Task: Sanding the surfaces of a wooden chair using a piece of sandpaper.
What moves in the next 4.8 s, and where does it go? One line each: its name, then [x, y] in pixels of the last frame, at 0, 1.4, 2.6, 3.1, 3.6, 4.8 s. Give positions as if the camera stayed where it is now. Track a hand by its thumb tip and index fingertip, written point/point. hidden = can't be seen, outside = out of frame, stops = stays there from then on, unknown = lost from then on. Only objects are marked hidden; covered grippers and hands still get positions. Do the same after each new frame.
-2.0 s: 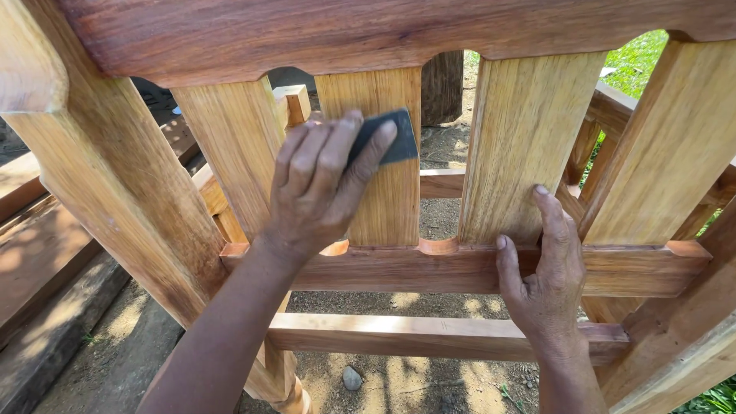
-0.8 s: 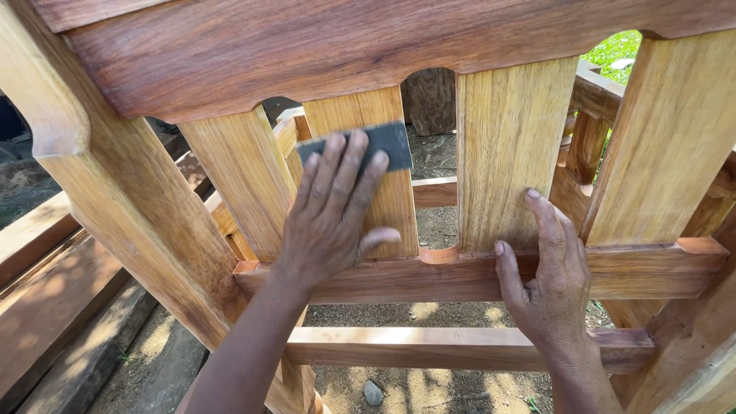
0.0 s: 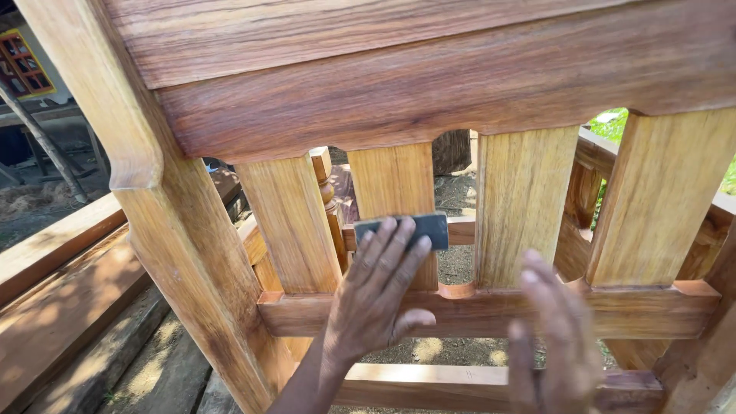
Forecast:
dark gray folded sandpaper: [401, 233] [460, 270] [481, 272] [471, 189] [479, 170] [482, 203]
left hand: [434, 313]/[418, 235] [307, 279]/[258, 250] [304, 284]/[251, 252] [300, 283]/[242, 253] [298, 283]/[242, 250] [303, 281]/[252, 253]
right hand: [508, 309]/[515, 272] [454, 282]/[448, 266] [444, 326]/[467, 272] [432, 267]/[457, 206] [438, 248]/[464, 187] [447, 265]/[459, 214]

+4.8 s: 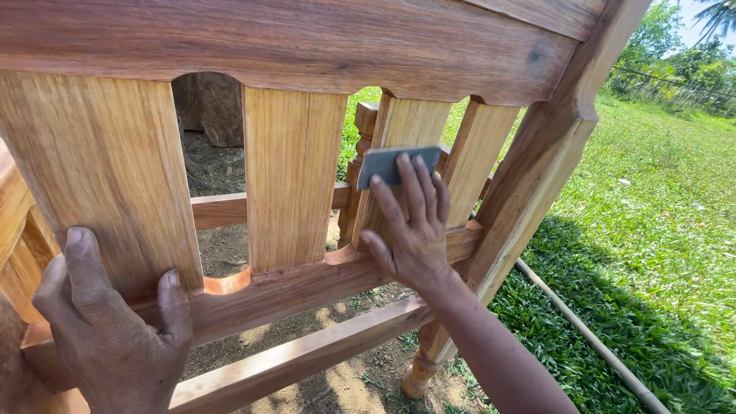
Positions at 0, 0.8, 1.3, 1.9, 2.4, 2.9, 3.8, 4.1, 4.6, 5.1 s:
dark gray folded sandpaper: [398, 167] [392, 199] [386, 228] [426, 224] [452, 218] [453, 223] [479, 128] [452, 186] [459, 135] [479, 126]
left hand: [168, 281]/[81, 249] [162, 288]/[97, 262] [164, 292]/[91, 268] [160, 292]/[92, 264] [161, 290]/[100, 261] [165, 292]/[108, 258] [156, 296]/[77, 259] [159, 290]/[100, 265] [157, 293]/[92, 267] [155, 292]/[93, 267]
right hand: [363, 230]/[376, 178] [360, 259]/[371, 215] [368, 259]/[368, 243] [390, 238]/[417, 229] [426, 231]/[456, 211] [419, 255]/[450, 218] [444, 176]/[484, 122] [417, 231]/[448, 187] [427, 184]/[454, 135] [445, 177]/[469, 129]

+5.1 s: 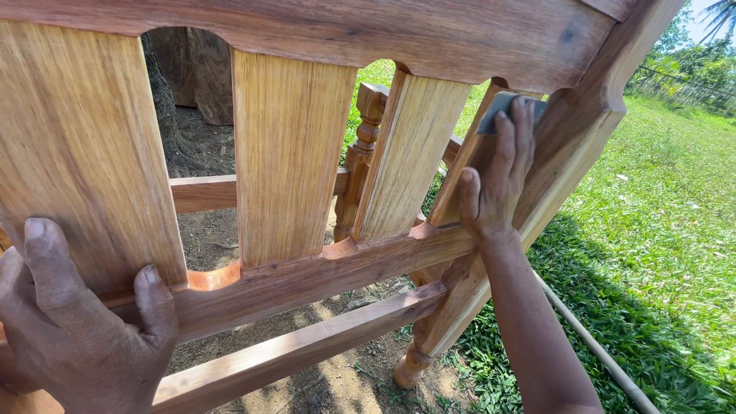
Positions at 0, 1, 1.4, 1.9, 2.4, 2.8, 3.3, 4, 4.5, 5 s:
dark gray folded sandpaper: [511, 113] [467, 210] [464, 206] [508, 114] [481, 164] [462, 196] [471, 190] [494, 132] [508, 128] [476, 182]
left hand: [132, 287]/[50, 260] [136, 282]/[66, 262] [143, 285]/[83, 266] [138, 288]/[69, 262] [138, 294]/[62, 275] [132, 295]/[54, 274] [133, 285]/[52, 243] [125, 288]/[41, 257] [136, 285]/[64, 258] [133, 285]/[53, 243]
right hand: [467, 169]/[497, 116] [432, 261]/[456, 213] [431, 263]/[454, 213] [465, 187]/[497, 129] [451, 221]/[472, 171] [439, 252]/[456, 202] [440, 250]/[459, 202] [456, 191]/[487, 139] [461, 191]/[490, 142] [445, 239]/[464, 195]

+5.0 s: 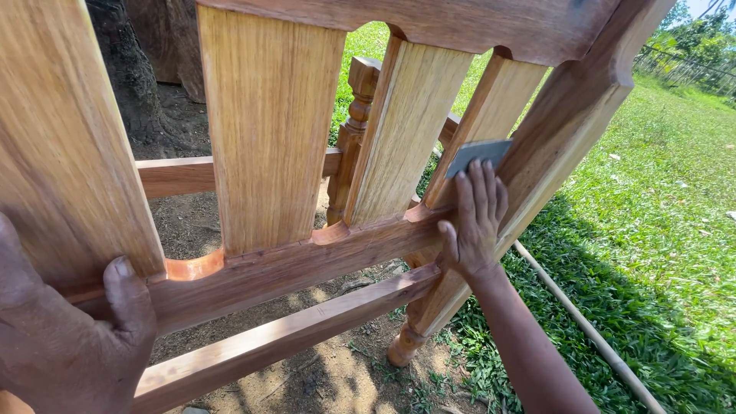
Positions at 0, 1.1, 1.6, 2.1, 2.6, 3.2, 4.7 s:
dark gray folded sandpaper: [478, 158] [475, 156] [356, 201] [252, 237] [265, 184] [257, 230] [263, 206]
left hand: [108, 270]/[4, 225] [115, 263]/outside [112, 263]/outside [119, 264]/outside [116, 266]/outside [115, 269]/outside [111, 273]/outside
right hand: [444, 218]/[465, 172] [466, 177]/[488, 154] [396, 199]/[407, 199] [277, 245]/[264, 235] [237, 288]/[254, 197] [255, 309]/[243, 241] [259, 295]/[261, 209]

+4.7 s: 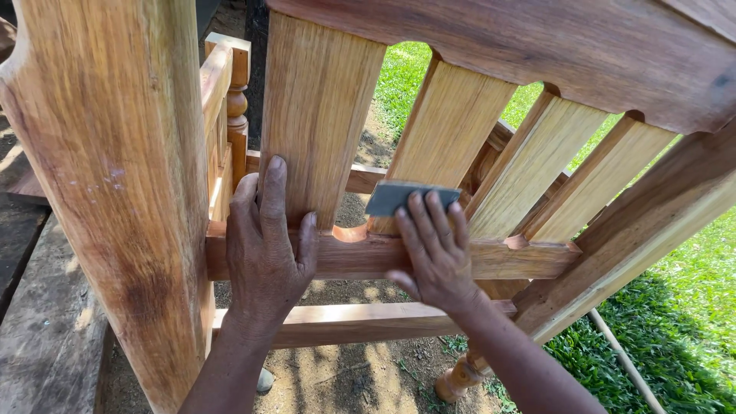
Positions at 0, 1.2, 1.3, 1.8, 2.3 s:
dark gray folded sandpaper: [412, 200] [420, 204] [421, 208] [441, 237] [457, 310]
left hand: [313, 216]/[274, 166] [396, 236]/[419, 207] [402, 239]/[423, 210] [411, 241]/[436, 229] [435, 321]/[456, 296]
right hand: [390, 268]/[409, 203] [404, 267]/[409, 220] [407, 266]/[411, 224] [589, 272]/[578, 241] [648, 272]/[680, 266]

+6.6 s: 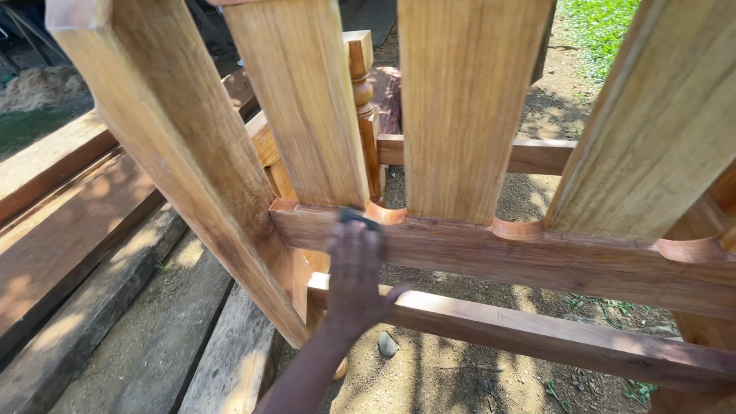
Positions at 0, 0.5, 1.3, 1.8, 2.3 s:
dark gray folded sandpaper: [359, 224] [429, 247] [456, 271] outside outside
left hand: [412, 289]/[373, 239] [442, 314]/[442, 261] [457, 333]/[496, 286] [722, 374]/outside [718, 365]/outside

